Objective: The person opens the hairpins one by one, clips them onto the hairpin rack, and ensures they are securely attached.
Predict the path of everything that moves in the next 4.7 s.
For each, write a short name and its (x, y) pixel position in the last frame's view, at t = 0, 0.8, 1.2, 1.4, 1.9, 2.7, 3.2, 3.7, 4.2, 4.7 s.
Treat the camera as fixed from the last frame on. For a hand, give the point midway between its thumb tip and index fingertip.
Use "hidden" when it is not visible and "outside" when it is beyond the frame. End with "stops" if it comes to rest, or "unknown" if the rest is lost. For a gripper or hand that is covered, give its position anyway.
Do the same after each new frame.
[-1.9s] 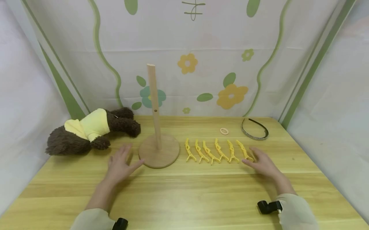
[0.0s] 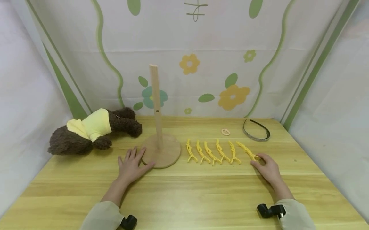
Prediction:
yellow hair clip: (247, 151) (248, 150) (239, 143) (229, 140) (200, 137) (171, 141) (164, 142) (162, 144) stops
right hand: (257, 158) (261, 156) (251, 151) (241, 148) (210, 143) (178, 143) (173, 144) (172, 146) (174, 142) (207, 139)

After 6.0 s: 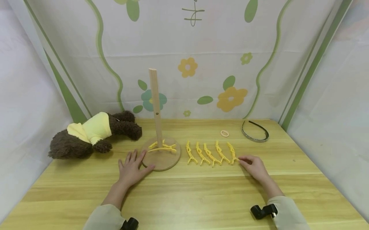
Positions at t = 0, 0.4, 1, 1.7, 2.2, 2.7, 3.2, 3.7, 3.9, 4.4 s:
yellow hair clip: (233, 152) (233, 152) (233, 151) (235, 151) (234, 144) (212, 137) (180, 138) (166, 139) (163, 139) (162, 140)
right hand: (240, 161) (237, 160) (239, 160) (244, 158) (245, 148) (221, 143) (190, 141) (174, 141) (172, 140) (171, 141)

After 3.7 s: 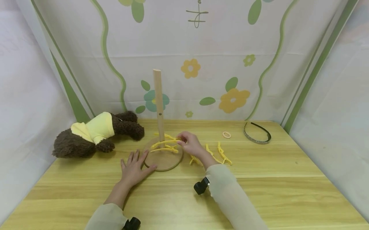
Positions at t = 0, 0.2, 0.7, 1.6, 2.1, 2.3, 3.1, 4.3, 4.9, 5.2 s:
yellow hair clip: (222, 153) (222, 153) (222, 153) (222, 153) (222, 153) (222, 153) (222, 153) (224, 152) (229, 147) (226, 141)
right hand: (177, 141) (175, 141) (174, 142) (204, 138) (221, 146) (227, 149) (230, 162) (232, 161) (239, 152) (239, 147)

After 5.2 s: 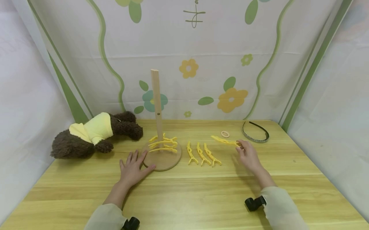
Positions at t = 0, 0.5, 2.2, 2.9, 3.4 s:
yellow hair clip: (224, 141) (210, 137) (164, 133) stops
right hand: (237, 146) (223, 141) (172, 134) (183, 132) (204, 143)

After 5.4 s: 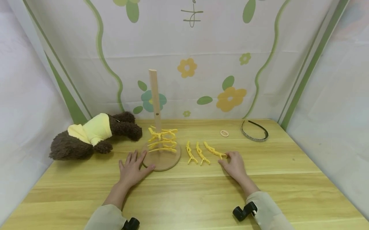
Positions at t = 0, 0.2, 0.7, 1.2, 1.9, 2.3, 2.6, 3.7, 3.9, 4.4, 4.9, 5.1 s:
yellow hair clip: (213, 151) (214, 150) (215, 150) (218, 147) (198, 131) (170, 125) (162, 124) stops
right hand: (223, 159) (224, 157) (225, 156) (229, 150) (211, 134) (186, 126) (176, 125) (175, 121) (184, 124) (206, 143) (204, 156) (203, 161)

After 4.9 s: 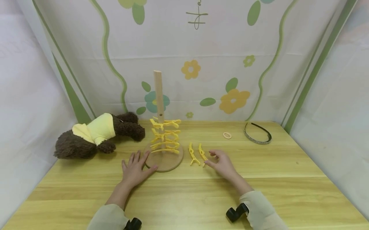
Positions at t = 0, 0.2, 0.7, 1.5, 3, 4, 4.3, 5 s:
yellow hair clip: (203, 154) (203, 154) (203, 153) (206, 152) (207, 125) (163, 116) stops
right hand: (207, 158) (205, 162) (207, 163) (214, 160) (221, 129) (177, 115) (174, 116) (174, 116)

